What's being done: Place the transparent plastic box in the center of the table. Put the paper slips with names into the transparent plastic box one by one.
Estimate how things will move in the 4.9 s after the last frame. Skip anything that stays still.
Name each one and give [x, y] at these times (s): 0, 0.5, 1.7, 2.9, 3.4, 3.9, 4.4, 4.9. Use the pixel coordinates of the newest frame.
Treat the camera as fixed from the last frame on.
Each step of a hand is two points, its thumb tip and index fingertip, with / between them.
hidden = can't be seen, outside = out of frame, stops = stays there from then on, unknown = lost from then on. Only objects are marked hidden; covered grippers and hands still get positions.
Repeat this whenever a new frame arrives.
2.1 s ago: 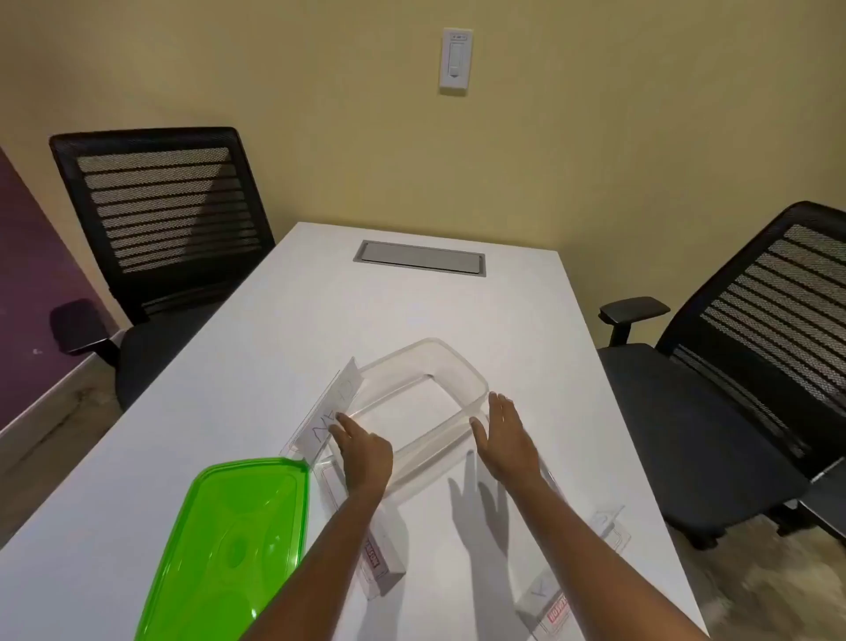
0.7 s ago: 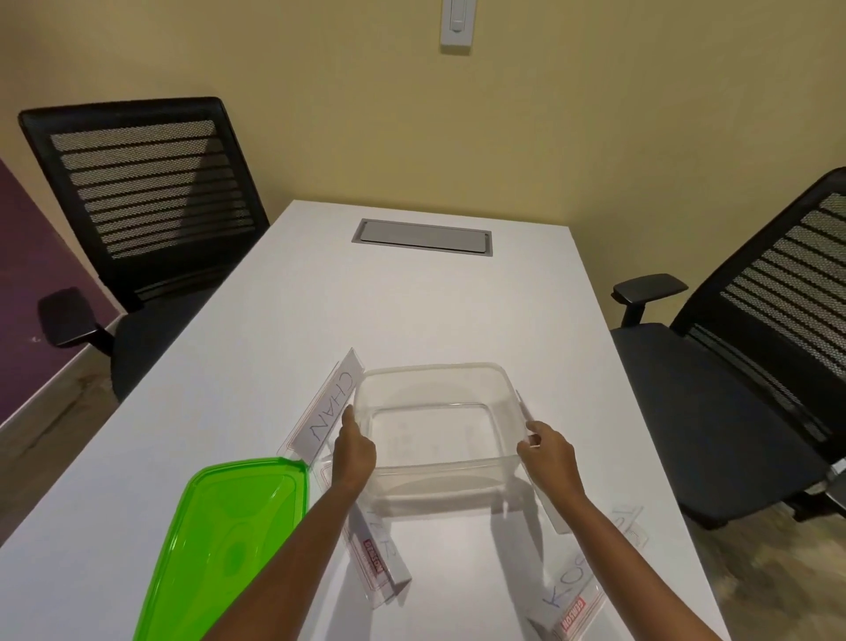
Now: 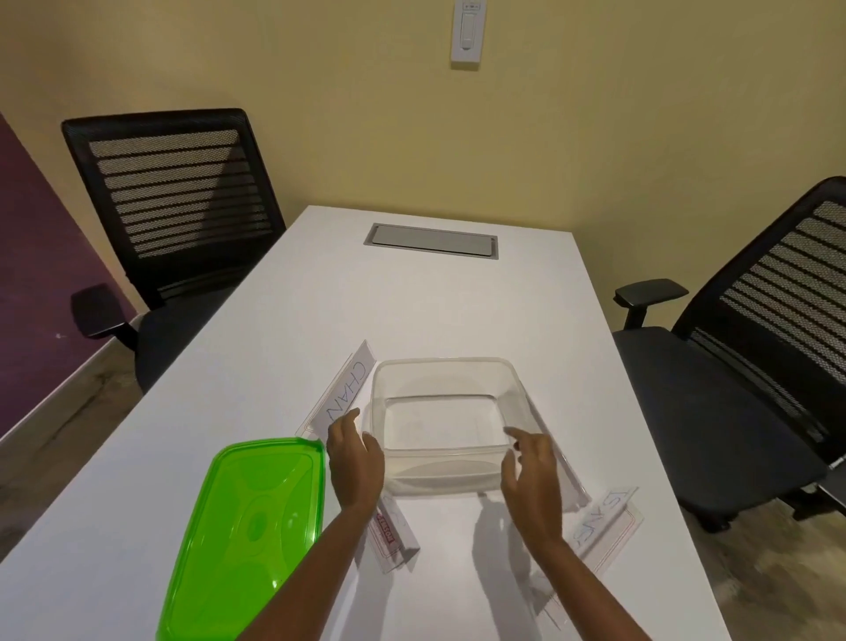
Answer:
PETER name slip: [387, 525] [366, 493] [386, 427] [447, 397] [443, 404] [449, 409] stops
left hand: [362, 433]/[355, 412] [382, 511]/[386, 510] [313, 428]/[309, 413] [405, 405]/[384, 390] [408, 414]/[381, 398] [420, 405]/[391, 391] [482, 437]/[488, 402] [556, 551]/[538, 518]
right hand: [512, 451]/[503, 429] [417, 530]/[418, 539] [468, 429]/[453, 409] [495, 390]/[500, 377] [485, 404]/[488, 393] [487, 403]/[487, 391] [562, 432]/[549, 423] [588, 509]/[623, 503]

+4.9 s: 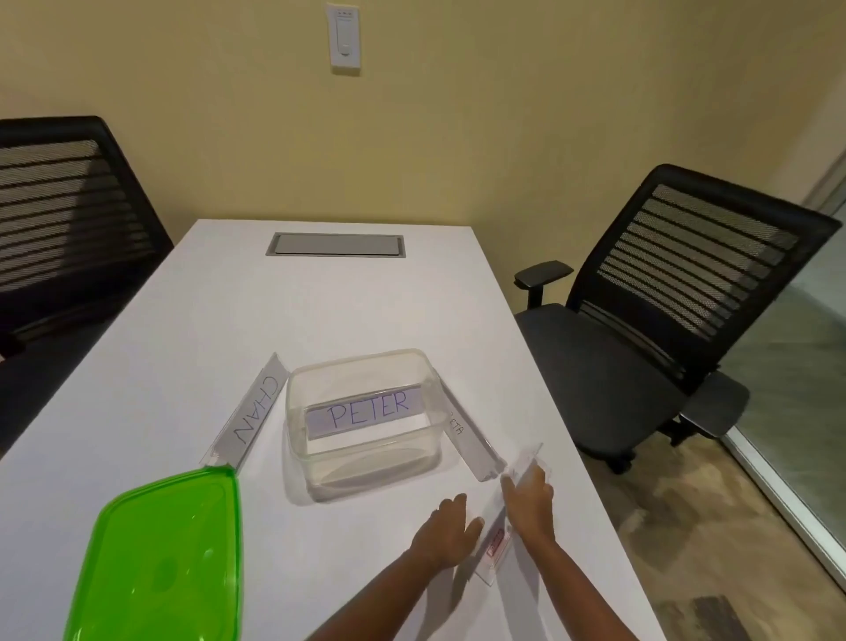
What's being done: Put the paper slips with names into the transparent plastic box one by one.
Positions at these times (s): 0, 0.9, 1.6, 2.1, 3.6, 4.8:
KOSAKSI name slip: [505, 515] [513, 410] [415, 367] [377, 387] [361, 439] [365, 437]
left hand: [478, 516]/[461, 490] [479, 445]/[475, 442] [362, 398]/[346, 390] [309, 390]/[311, 388] [314, 430]/[310, 431] [483, 471]/[476, 437]
right hand: [501, 472]/[531, 460] [511, 425]/[515, 413] [488, 349]/[481, 345] [446, 377]/[443, 373] [407, 421]/[410, 416] [497, 454]/[499, 439]

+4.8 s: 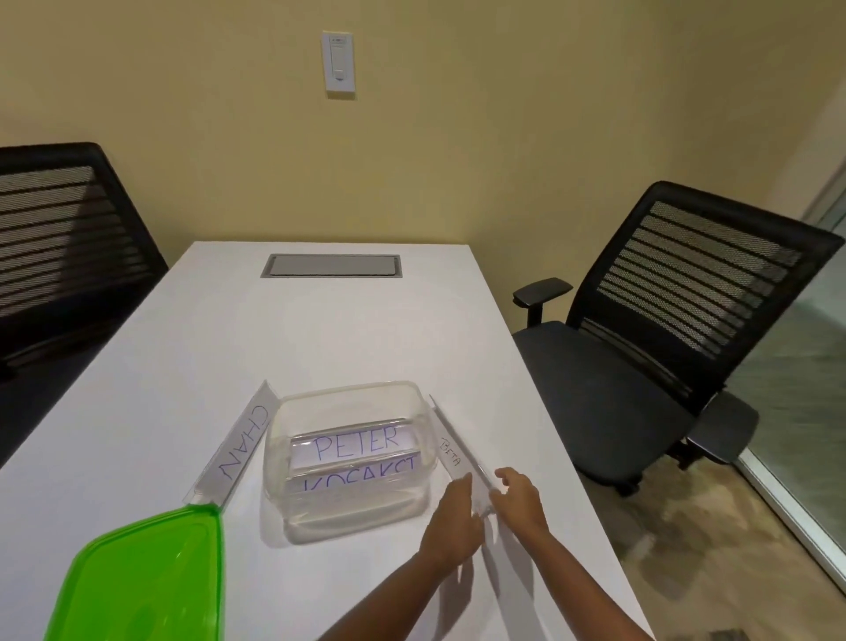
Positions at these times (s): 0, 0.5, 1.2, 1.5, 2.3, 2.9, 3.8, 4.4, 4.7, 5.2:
PHUNSUK name slip: [457, 455] [461, 445] [465, 445] [470, 439] [462, 416] [446, 435] [359, 417] [353, 422] [353, 428] [353, 438]
left hand: [480, 509]/[473, 471] [479, 502]/[486, 488] [458, 495]/[456, 486] [468, 493]/[472, 485] [473, 461]/[481, 444] [414, 465]/[427, 459] [283, 445]/[287, 451] [302, 446]/[288, 433] [310, 453]/[290, 443] [312, 455]/[289, 444]
right hand: [496, 489]/[498, 472] [487, 483]/[491, 479] [480, 494]/[492, 498] [485, 486]/[486, 498] [457, 463]/[470, 433] [497, 391]/[492, 395] [424, 419]/[429, 397] [416, 420]/[415, 411] [403, 427]/[411, 414] [395, 436]/[406, 432]

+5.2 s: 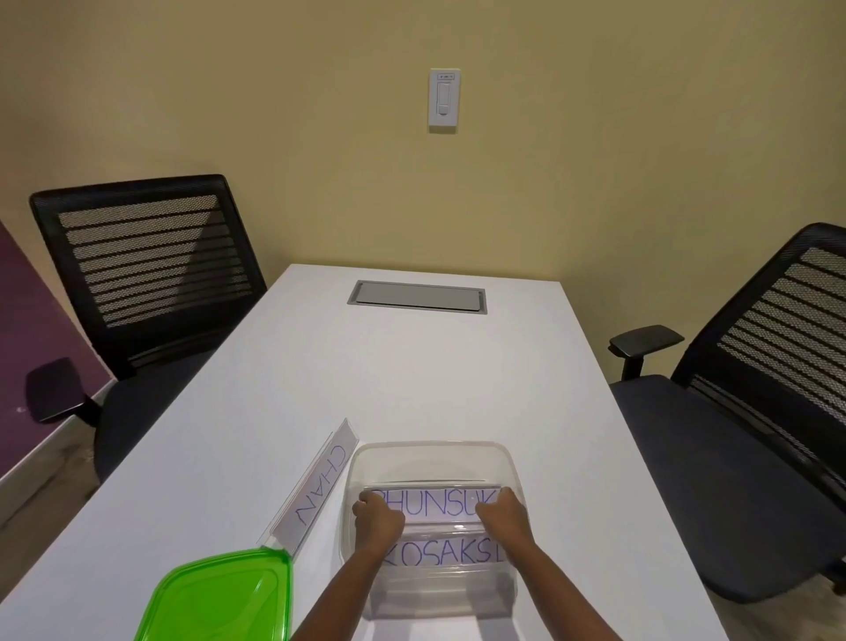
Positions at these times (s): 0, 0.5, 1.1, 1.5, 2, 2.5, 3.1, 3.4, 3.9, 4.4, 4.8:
CHAN name slip: [313, 486] [313, 486] [316, 478] [317, 475] [316, 473] [296, 437] [378, 455] [414, 463] [424, 480] [438, 468] [441, 504]
left hand: [389, 515]/[366, 496] [384, 509]/[385, 483] [276, 547]/[276, 519] [274, 540]/[272, 523] [274, 519]/[285, 514] [226, 479]/[231, 496] [278, 475]/[294, 468] [343, 497]/[355, 499] [405, 484]/[404, 491] [406, 468]/[395, 453] [406, 534]/[409, 476]
right hand: [481, 509]/[492, 503] [474, 502]/[461, 490] [322, 534]/[307, 516] [290, 563]/[282, 520] [294, 537]/[283, 505] [355, 457]/[363, 416] [451, 443]/[449, 460] [486, 408]/[483, 429] [406, 452]/[426, 390] [442, 515]/[445, 451] [468, 531]/[450, 468]

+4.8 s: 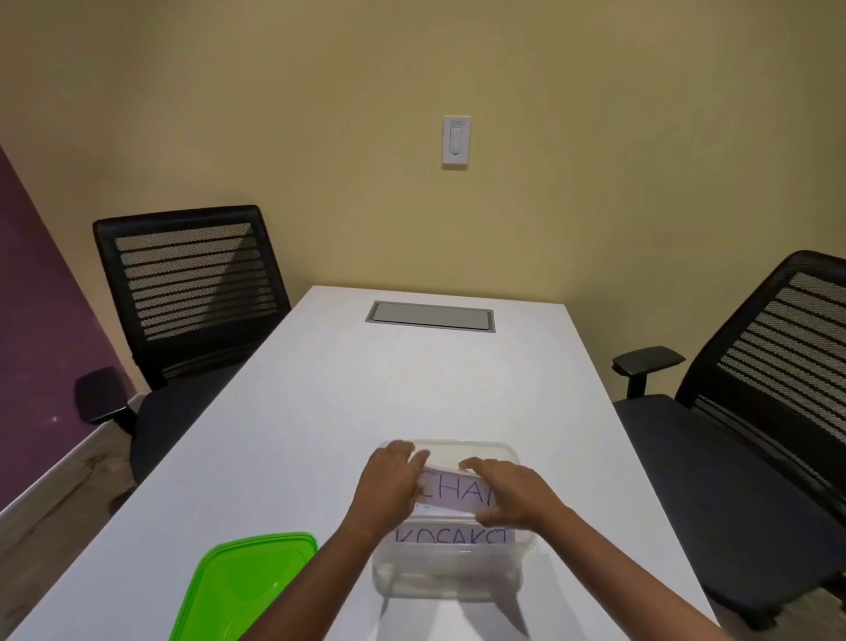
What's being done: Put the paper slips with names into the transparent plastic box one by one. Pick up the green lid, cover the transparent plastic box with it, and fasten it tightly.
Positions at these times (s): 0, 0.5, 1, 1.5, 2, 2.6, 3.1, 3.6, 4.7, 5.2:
green plastic lid: [242, 587] [242, 587] [242, 587] [242, 587] [242, 587] [242, 587] [254, 639] [273, 562] [404, 415] [465, 426]
CHAN name slip: [453, 490] [447, 524] [445, 539] stops
left hand: [423, 513]/[426, 464] [423, 525]/[421, 490] [418, 529]/[422, 510] [426, 504]/[428, 488] [361, 549]/[371, 503] outside/[200, 620] outside outside/[217, 632] [316, 452]/[336, 449] [379, 466]/[382, 454]
right hand: [478, 512]/[462, 459] [463, 537]/[445, 484] [467, 544]/[453, 509] [465, 524]/[454, 500] [452, 502]/[434, 505] outside/[312, 611] outside [290, 593]/[282, 597] [476, 424]/[480, 421] [536, 448]/[531, 451]

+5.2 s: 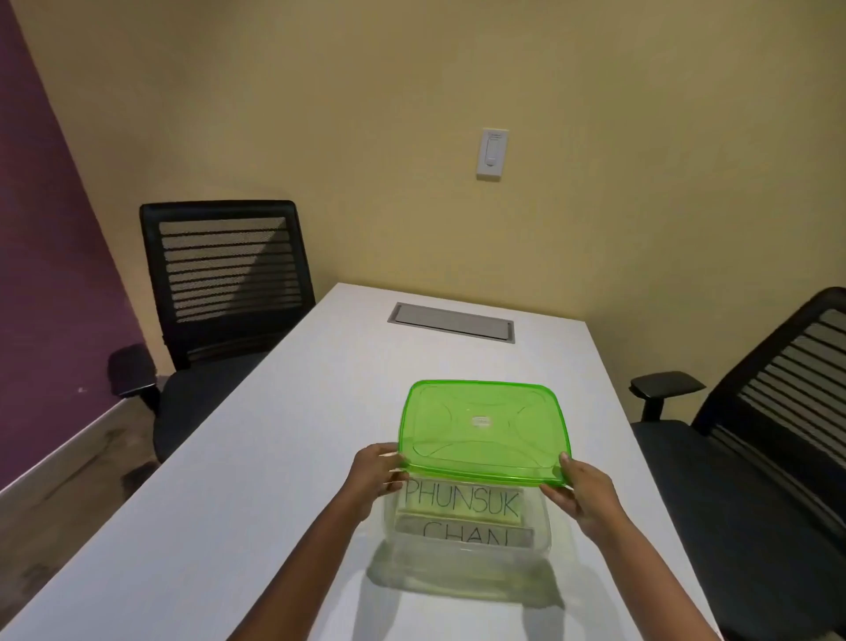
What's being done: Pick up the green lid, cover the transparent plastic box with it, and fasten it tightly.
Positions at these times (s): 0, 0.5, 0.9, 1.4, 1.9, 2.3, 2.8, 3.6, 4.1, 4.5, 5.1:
green plastic lid: [484, 431] [463, 475] [467, 486] [465, 490] [463, 492] [463, 492] [460, 495] [456, 509] [455, 520] [457, 523] [447, 527]
left hand: [403, 460]/[406, 449] [389, 498]/[386, 498] [394, 507]/[383, 513] [392, 514]/[384, 523] [367, 540]/[376, 537] [388, 500]/[386, 513] [393, 512]/[390, 513] [396, 462]/[392, 469] [400, 446]/[401, 453] [464, 439]/[451, 443] [518, 452]/[496, 459]
right hand: [557, 457]/[551, 459] [535, 490]/[533, 501] [543, 513]/[542, 519] [543, 527]/[545, 528] [541, 531]/[542, 530] [541, 531]/[544, 529] [542, 539]/[544, 550] [527, 466]/[533, 488] [522, 463]/[529, 488] [523, 461]/[531, 485] [520, 462]/[517, 480]

